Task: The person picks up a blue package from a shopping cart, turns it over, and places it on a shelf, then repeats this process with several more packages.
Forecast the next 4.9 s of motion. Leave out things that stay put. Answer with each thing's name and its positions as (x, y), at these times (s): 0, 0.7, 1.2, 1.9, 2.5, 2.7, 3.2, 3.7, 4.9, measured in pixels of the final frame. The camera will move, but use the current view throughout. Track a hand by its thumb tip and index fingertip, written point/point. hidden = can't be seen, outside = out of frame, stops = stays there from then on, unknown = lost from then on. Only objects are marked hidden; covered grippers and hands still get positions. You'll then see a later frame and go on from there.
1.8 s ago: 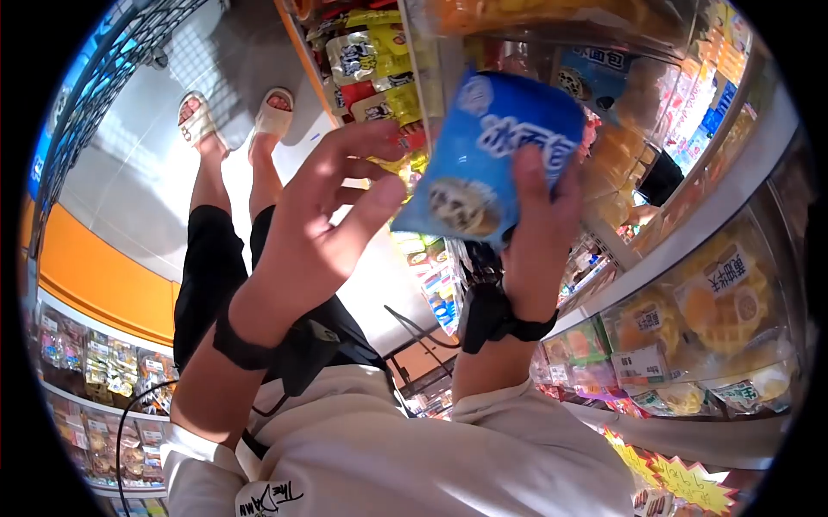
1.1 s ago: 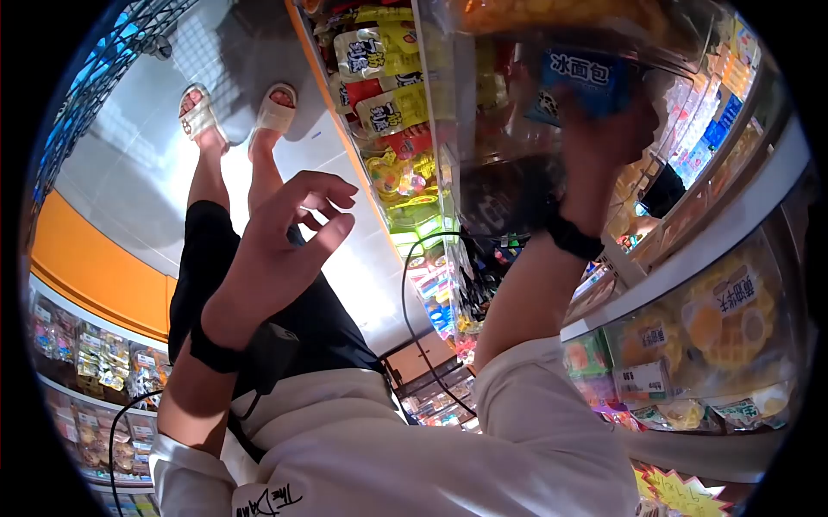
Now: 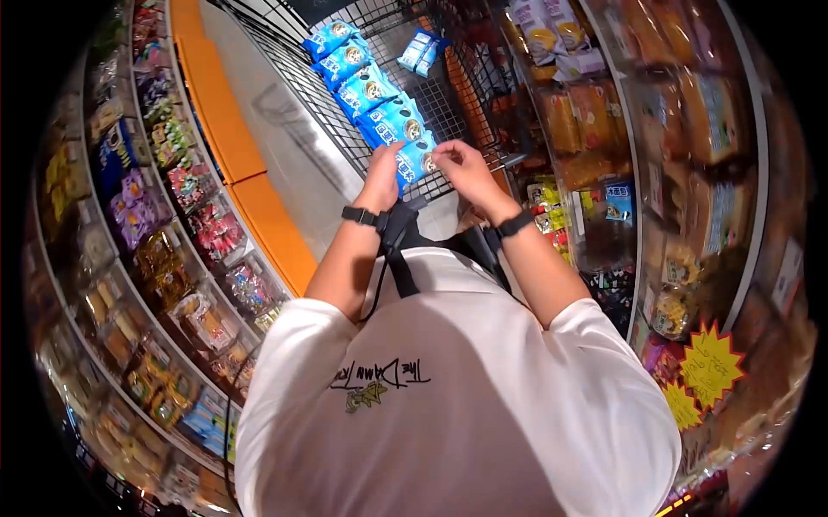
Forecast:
blue bread package: (618, 202) (618, 202) (618, 202) (618, 202) (618, 202) (618, 202) (618, 202) (618, 202) (599, 230)
blue bread package: (414, 158) (414, 147) (507, 306) (484, 435) (292, 468) (277, 474) (308, 462) (449, 423) (447, 365)
left hand: (401, 142)/(409, 139) (396, 123)/(379, 113) (437, 291)/(427, 261) (453, 479)/(451, 444) (269, 501)/(243, 473) (257, 501)/(230, 475) (285, 492)/(257, 459) (405, 426)/(411, 397) (393, 375)/(405, 343)
right hand: (435, 158)/(435, 153) (424, 127)/(437, 140) (533, 336)/(520, 279) (511, 449)/(510, 405) (334, 489)/(310, 464) (315, 496)/(291, 472) (346, 480)/(328, 457) (493, 436)/(482, 411) (592, 242)/(610, 227)

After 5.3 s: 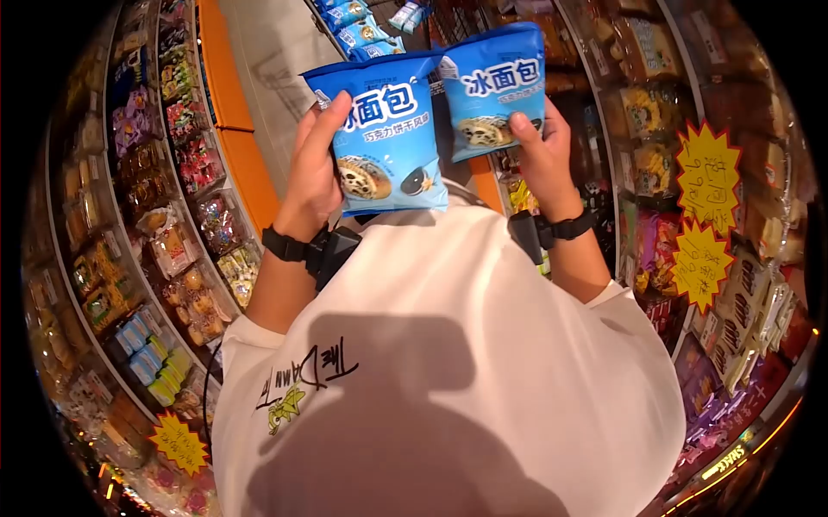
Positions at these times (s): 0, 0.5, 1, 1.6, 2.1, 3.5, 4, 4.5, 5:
blue bread package: (495, 93) (246, 187) (201, 224) (391, 116) (574, 128) hidden (584, 120) stops
blue bread package: (384, 134) (221, 239) (202, 269) (323, 174) (484, 103) (467, 102) (464, 100) (465, 105) (572, 124)
left hand: (340, 98)/(365, 90) (176, 229)/(196, 204) (163, 265)/(177, 241) (274, 152)/(296, 133) (462, 57)/(466, 55) (447, 62)/(443, 69) (453, 62)/(446, 59) (446, 77)/(439, 63) (442, 89)/(446, 91)
right hand: (515, 116)/(506, 95) (265, 220)/(265, 144) (227, 245)/(216, 183) (401, 144)/(402, 95) (562, 138)/(579, 132) (570, 119)/(572, 122) (509, 109)/(491, 91) (466, 116)/(463, 85) (569, 132)/(584, 121)

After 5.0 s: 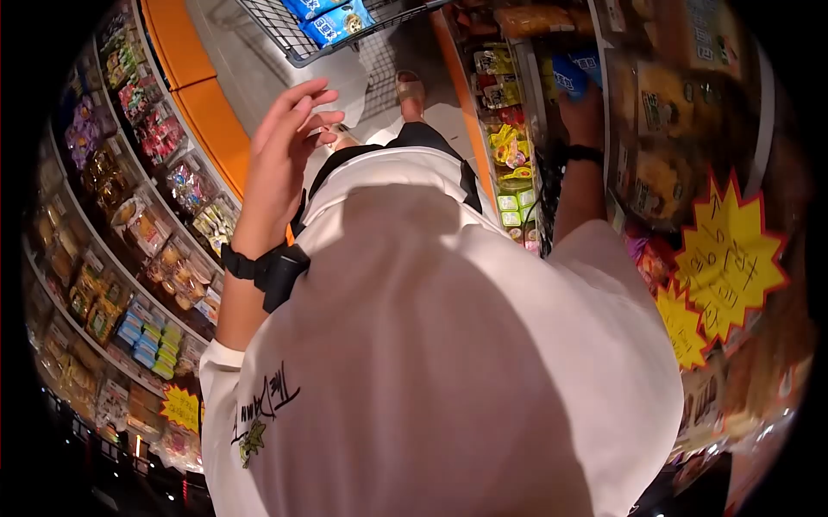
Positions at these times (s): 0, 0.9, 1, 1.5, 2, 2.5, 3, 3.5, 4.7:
blue bread package: (567, 78) (570, 75) (571, 72) (559, 70) (541, 64) (536, 64) (567, 63) (564, 63) (545, 71)
left hand: (301, 99)/(325, 83) (339, 84)/(361, 85) (336, 85)/(361, 87) (264, 53)/(294, 49) (247, 61)/(278, 54) (382, 2)/(404, 13) (427, 22)/(443, 30) (394, 29)/(404, 30) outside
right hand: (561, 88)/(585, 76) (562, 73)/(586, 84) (554, 77)/(590, 86) (544, 86)/(578, 83) (532, 75)/(563, 55) (534, 71)/(562, 51) (558, 71)/(582, 70) (552, 80)/(587, 72) (389, 82)/(388, 79)

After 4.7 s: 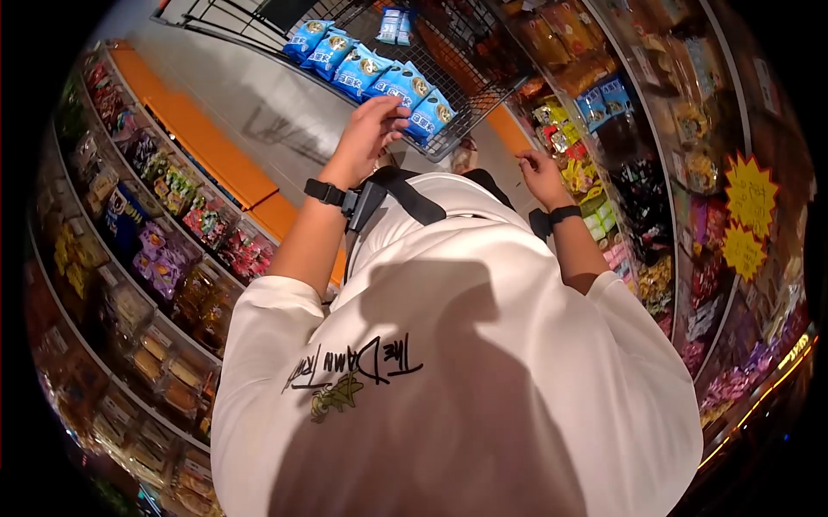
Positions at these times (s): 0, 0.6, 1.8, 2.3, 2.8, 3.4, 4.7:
blue bread package: (399, 89) (399, 89) (430, 74) (551, 234) (576, 266) (537, 160) (599, 234)
left hand: (391, 101)/(401, 102) (380, 108)/(391, 111) (419, 77)/(416, 70) (559, 249)/(554, 223) (599, 283)/(596, 258) (547, 147)/(557, 133) (607, 270)/(611, 199)
right hand: (523, 160)/(519, 158) (482, 128)/(484, 134) (436, 84)/(444, 94) (568, 273)/(566, 238) (606, 304)/(592, 273) (554, 190)/(560, 163) (588, 293)/(610, 245)

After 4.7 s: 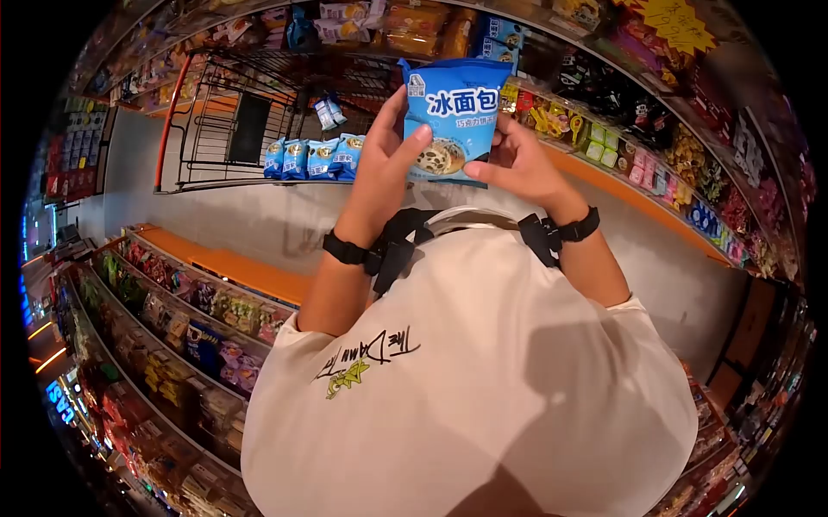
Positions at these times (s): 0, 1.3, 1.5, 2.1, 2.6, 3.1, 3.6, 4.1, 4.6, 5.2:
blue bread package: (499, 53) (499, 53) (499, 53) (499, 53) (499, 53) (499, 53) (506, 57) (498, 57) (514, 37) (507, 37)
blue bread package: (452, 119) (260, 141) (243, 122) (319, 71) (490, 85) (537, 99) (532, 95) (500, 103) (517, 47) (484, 50)
left hand: (430, 128)/(416, 89) (244, 163)/(226, 138) (225, 141)/(213, 119) (289, 75)/(301, 68) (487, 79)/(482, 82) (536, 73)/(541, 82) (511, 63)/(515, 47) (505, 68)/(515, 50) (511, 43)/(524, 27) (497, 38)/(509, 24)
right hand: (469, 165)/(466, 117) (271, 173)/(261, 125) (246, 156)/(243, 109) (323, 103)/(338, 72) (499, 91)/(497, 79) (543, 106)/(544, 99) (541, 106)/(538, 104) (510, 115)/(514, 107) (529, 67)/(540, 54) (511, 47)/(512, 41)

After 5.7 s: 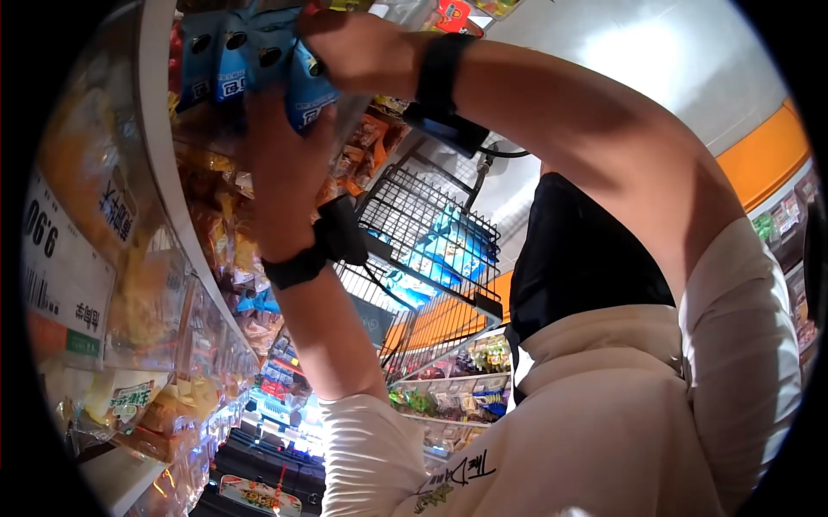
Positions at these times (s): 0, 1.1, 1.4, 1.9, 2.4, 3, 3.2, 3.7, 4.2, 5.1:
blue bread package: (268, 54) (282, 76) (282, 76) (282, 76) (282, 76) hidden hidden hidden hidden hidden
blue bread package: (310, 85) (325, 74) (315, 99) stops
blue bread package: hidden hidden hidden (428, 274) (428, 274) (432, 280) (419, 304) (390, 371) (427, 407) (343, 429)
blue bread package: hidden hidden hidden hidden hidden hidden hidden hidden (411, 303) (390, 407)
left hand: (330, 107)/(278, 82) (343, 101)/(324, 95) (440, 279)/(411, 238) (460, 426)/(448, 423) (446, 392)/(443, 390) (421, 369)/(419, 367) (414, 368)/(409, 367) (388, 383)/(388, 370) (432, 415)/(430, 400) (328, 425)/(330, 419)
right hand: (319, 52)/(303, 37) (388, 108)/(362, 88) (468, 210)/(427, 204) (549, 305)/(554, 298) (407, 355)/(408, 349) (435, 288)/(424, 256) (427, 316)/(413, 281) (368, 355)/(386, 346) (425, 316)/(421, 296) (399, 417)/(396, 404)

